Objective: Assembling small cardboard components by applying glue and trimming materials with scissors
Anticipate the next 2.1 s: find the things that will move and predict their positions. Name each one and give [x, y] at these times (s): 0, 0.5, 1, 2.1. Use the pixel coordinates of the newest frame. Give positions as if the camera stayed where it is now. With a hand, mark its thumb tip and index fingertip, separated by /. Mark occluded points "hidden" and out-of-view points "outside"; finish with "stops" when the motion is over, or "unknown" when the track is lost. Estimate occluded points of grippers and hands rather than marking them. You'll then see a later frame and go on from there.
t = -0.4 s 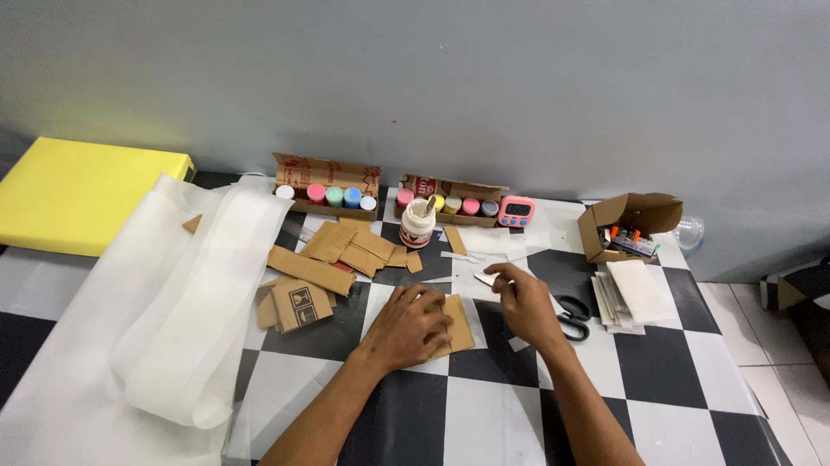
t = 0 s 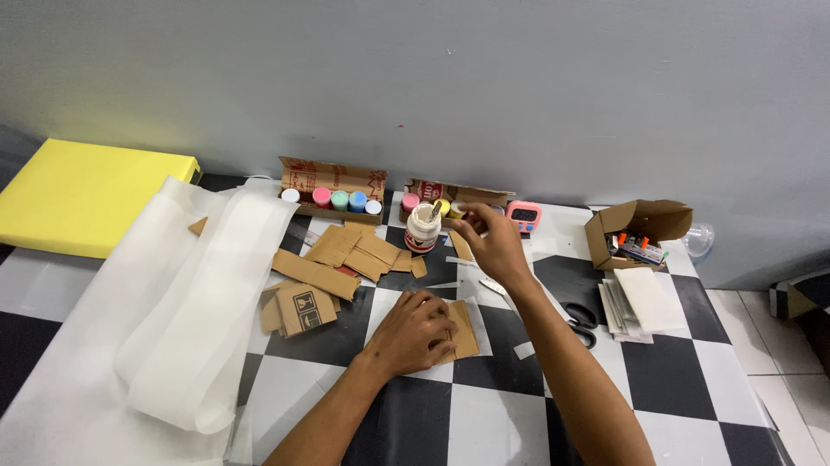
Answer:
left hand: [452, 345]/[448, 334] [440, 330]/[446, 331] [418, 339]/[446, 332] [425, 336]/[443, 332]
right hand: [453, 225]/[457, 210] [438, 208]/[438, 204] stops

